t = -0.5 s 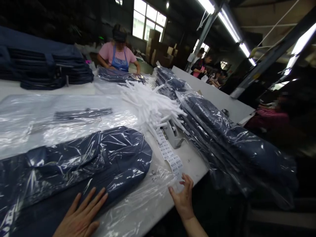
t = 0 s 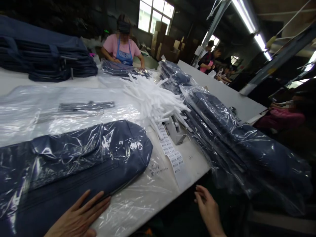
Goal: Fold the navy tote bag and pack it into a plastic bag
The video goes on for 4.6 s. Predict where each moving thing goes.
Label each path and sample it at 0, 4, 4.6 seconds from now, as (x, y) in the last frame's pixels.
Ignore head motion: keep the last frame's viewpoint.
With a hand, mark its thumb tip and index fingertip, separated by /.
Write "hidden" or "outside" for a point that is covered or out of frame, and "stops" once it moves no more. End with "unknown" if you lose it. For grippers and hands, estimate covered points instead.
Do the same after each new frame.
navy tote bag: (64, 171) (56, 195) (92, 181)
clear plastic bag: (74, 183) (47, 207) (80, 194)
left hand: (100, 231)/(110, 205) outside unknown
right hand: (192, 190)/(190, 186) (115, 215)/(102, 198) (117, 204)/(104, 191)

